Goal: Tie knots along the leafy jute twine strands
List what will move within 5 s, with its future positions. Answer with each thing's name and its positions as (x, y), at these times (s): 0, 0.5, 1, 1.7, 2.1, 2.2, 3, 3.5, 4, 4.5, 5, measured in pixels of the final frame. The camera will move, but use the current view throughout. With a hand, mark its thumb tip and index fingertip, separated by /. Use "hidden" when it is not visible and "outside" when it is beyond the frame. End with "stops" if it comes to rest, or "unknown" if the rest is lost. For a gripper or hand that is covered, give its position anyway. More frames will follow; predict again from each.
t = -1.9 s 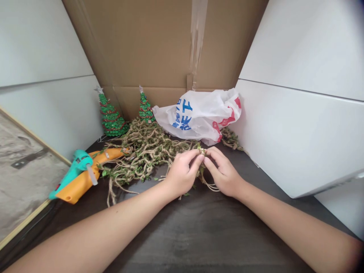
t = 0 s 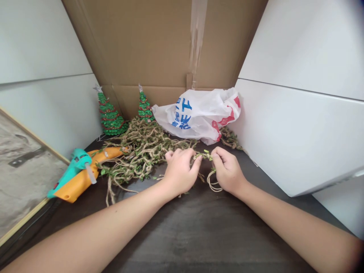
left hand: (201, 157)/(196, 163) (200, 156)/(198, 158) (205, 160)/(207, 161) (205, 160)/(208, 158) (198, 155)/(195, 167) (199, 156)/(196, 168) (199, 158)/(200, 159) (199, 156)/(202, 153) (204, 160)/(204, 166) (205, 159)/(209, 158) (199, 154)/(204, 156)
right hand: (212, 153)/(215, 164) (203, 157)/(201, 159) (207, 153)/(208, 163) (201, 160)/(199, 164) (200, 165)/(204, 172) (200, 165)/(205, 172) (215, 147)/(220, 163) (203, 157)/(198, 152) (211, 152)/(207, 154) (203, 157)/(201, 165) (204, 156)/(200, 152)

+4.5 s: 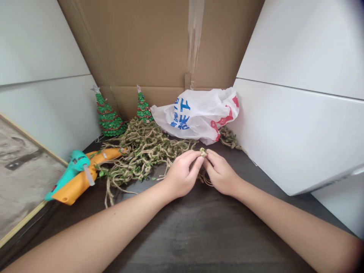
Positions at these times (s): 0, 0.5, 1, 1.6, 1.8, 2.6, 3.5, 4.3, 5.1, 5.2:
left hand: (203, 159)/(208, 158) (198, 154)/(203, 156) (207, 163)/(210, 167) (197, 155)/(195, 165) (198, 157)/(194, 168) (204, 160)/(199, 167) (202, 157)/(198, 163) (204, 160)/(206, 171) (198, 154)/(195, 167) (198, 154)/(194, 167)
right hand: (201, 157)/(200, 165) (203, 157)/(199, 153) (200, 161)/(193, 161) (198, 165)/(198, 173) (200, 165)/(202, 174) (200, 166)/(212, 168) (204, 157)/(201, 160) (206, 155)/(206, 165) (196, 167)/(198, 172) (198, 166)/(200, 172)

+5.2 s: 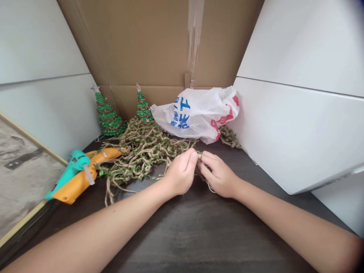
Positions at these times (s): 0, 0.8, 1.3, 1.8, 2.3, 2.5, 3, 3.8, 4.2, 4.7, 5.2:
left hand: (198, 153)/(194, 166) (198, 155)/(196, 159) (199, 155)/(201, 152) (206, 161)/(207, 167) (201, 157)/(204, 159) (199, 155)/(201, 161) (203, 157)/(200, 162) (198, 152)/(197, 157) (203, 158)/(202, 167) (198, 158)/(204, 153) (206, 169)/(203, 159)
right hand: (198, 165)/(201, 171) (211, 154)/(210, 162) (208, 153)/(203, 155) (206, 153)/(206, 163) (200, 160)/(202, 167) (203, 157)/(204, 167) (201, 163)/(209, 170) (202, 158)/(200, 150) (207, 152)/(201, 151) (201, 158)/(198, 163) (204, 157)/(202, 163)

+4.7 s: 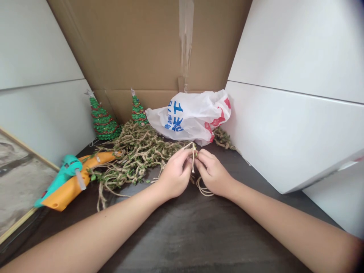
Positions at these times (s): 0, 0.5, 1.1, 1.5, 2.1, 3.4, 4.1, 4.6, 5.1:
leafy jute twine strand with looped ends: (194, 157) (193, 160) (199, 167) (160, 151) (153, 152) (153, 152) hidden hidden hidden
leafy jute twine strand: hidden hidden hidden hidden hidden hidden (190, 149) (200, 167) (195, 189)
leafy jute twine strand: hidden hidden hidden hidden hidden hidden (232, 155) (217, 148) (216, 199)
left hand: (192, 160)/(198, 156) (199, 171)/(197, 161) (199, 166)/(195, 170) (157, 126)/(151, 119) (194, 173)/(187, 156) (208, 190)/(210, 174) (196, 167)/(191, 161) (203, 182)/(207, 183) (196, 180)/(205, 181)
right hand: (195, 160)/(192, 165) (197, 159)/(195, 166) (212, 150)/(207, 149) (209, 150)/(207, 150) (206, 153)/(206, 157) (210, 152)/(213, 143) (202, 179)/(191, 171) (221, 147)/(223, 140) (201, 156)/(197, 164)

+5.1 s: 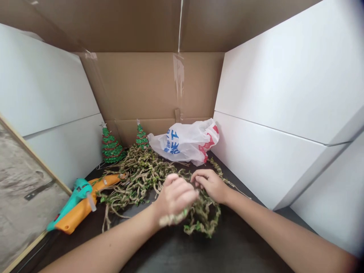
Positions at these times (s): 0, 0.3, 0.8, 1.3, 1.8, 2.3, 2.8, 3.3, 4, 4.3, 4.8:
leafy jute twine strand: (191, 206) (181, 185) (176, 169) (180, 184) (185, 188) (202, 202) (202, 184) (190, 179) (195, 174) stops
leafy jute twine strand: (209, 216) (200, 221) (221, 178) (209, 187) (222, 171) stops
left hand: (191, 198)/(199, 200) (174, 172)/(179, 173) (165, 165)/(168, 165) (168, 165)/(170, 166) (190, 183)/(192, 186) (197, 197)/(201, 200) (196, 189)/(195, 191) (188, 182)/(190, 176) (189, 179)/(190, 175) (191, 180)/(191, 178) (188, 178)/(188, 180)
right hand: (196, 177)/(193, 184) (193, 212)/(185, 196) (222, 154)/(221, 160) (212, 191)/(204, 179) (203, 172)/(196, 172) (200, 179)/(198, 183) (204, 172)/(201, 175) (194, 180)/(192, 181) (203, 172)/(206, 182) stops

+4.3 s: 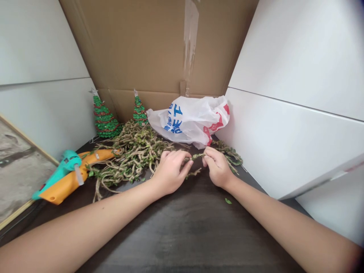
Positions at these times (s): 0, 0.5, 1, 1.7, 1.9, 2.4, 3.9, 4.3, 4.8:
left hand: (191, 162)/(191, 160) (187, 160)/(187, 162) (189, 160)/(188, 163) (192, 167)/(192, 164) (193, 167)/(187, 172) (194, 166)/(188, 174) (185, 157)/(188, 160) (196, 170)/(188, 176) (194, 167)/(188, 176)
right hand: (205, 155)/(208, 166) (204, 157)/(209, 167) (193, 163)/(190, 164) (197, 156)/(194, 159) (200, 154)/(196, 154) (194, 163)/(189, 160) (193, 162)/(192, 165) (197, 158)/(193, 158) (192, 165)/(187, 166)

